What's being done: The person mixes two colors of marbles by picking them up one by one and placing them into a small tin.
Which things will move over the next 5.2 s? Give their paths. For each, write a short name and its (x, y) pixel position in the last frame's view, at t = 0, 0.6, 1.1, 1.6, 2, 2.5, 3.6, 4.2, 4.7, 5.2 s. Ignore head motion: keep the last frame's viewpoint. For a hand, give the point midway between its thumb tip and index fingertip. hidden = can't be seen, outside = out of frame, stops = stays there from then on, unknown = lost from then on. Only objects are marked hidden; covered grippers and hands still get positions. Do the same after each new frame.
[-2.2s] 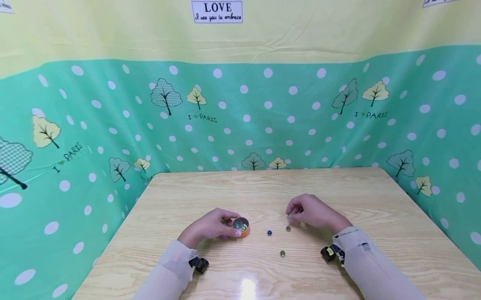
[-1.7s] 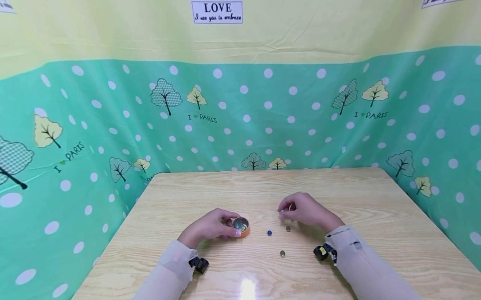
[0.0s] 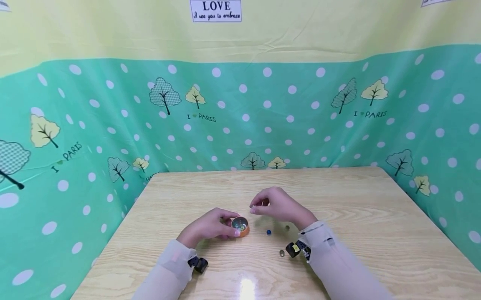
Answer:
green glass marble: (252, 208) (242, 216) (240, 218) (240, 219) (240, 219) (240, 220) hidden hidden hidden hidden
right hand: (248, 212) (239, 219) (237, 221) (237, 223) (237, 223) (236, 224) (240, 223) (250, 224) (258, 224) (269, 223)

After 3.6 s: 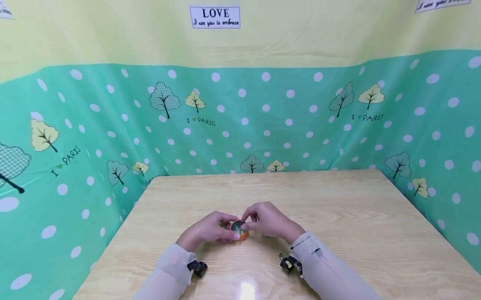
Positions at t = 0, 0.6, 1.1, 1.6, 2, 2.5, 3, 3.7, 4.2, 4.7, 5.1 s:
right hand: (239, 226) (250, 227) (258, 227) (268, 226) (273, 223) (280, 233) (282, 233) (282, 234) (280, 230) (280, 224) (280, 225)

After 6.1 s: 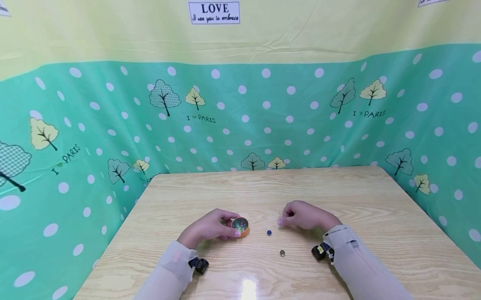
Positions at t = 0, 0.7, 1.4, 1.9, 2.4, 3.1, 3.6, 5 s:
olive green glass marble: (281, 220) (277, 215) (273, 213) (268, 214) (260, 219) (256, 224) (249, 230) hidden
right hand: (281, 225) (275, 221) (271, 216) (265, 217) (257, 222) (252, 227) (246, 232) (248, 230)

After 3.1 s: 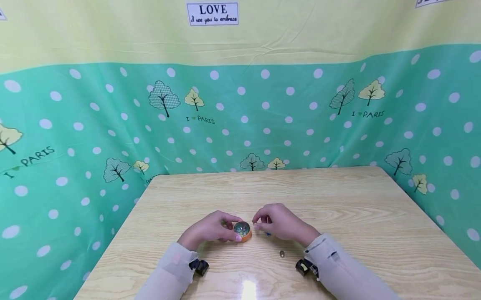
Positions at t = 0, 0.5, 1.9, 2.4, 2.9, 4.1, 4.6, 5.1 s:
right hand: (251, 227) (245, 233) (248, 231) (254, 227) (262, 225) (266, 236) stops

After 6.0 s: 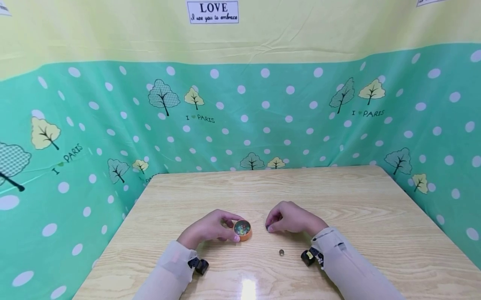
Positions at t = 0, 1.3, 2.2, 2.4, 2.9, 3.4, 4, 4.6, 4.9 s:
blue glass marble: (268, 227) (259, 222) (253, 226) (251, 227) (250, 227) (249, 227) (249, 227) (245, 228) (245, 228)
right hand: (266, 231) (257, 226) (250, 230) stops

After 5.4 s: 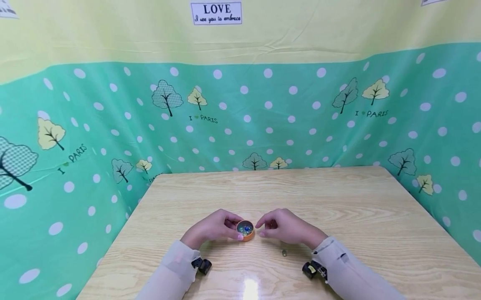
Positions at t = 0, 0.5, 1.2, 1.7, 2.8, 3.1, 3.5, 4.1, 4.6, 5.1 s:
olive green glass marble: (284, 253) (284, 253) (284, 253) (284, 253) (280, 248) (278, 245) (277, 242) (274, 233) (269, 228) (260, 223)
right hand: (256, 233) (262, 239) (278, 253) (280, 253) (278, 252) (277, 249) (276, 245) (273, 236) (267, 231) (258, 227)

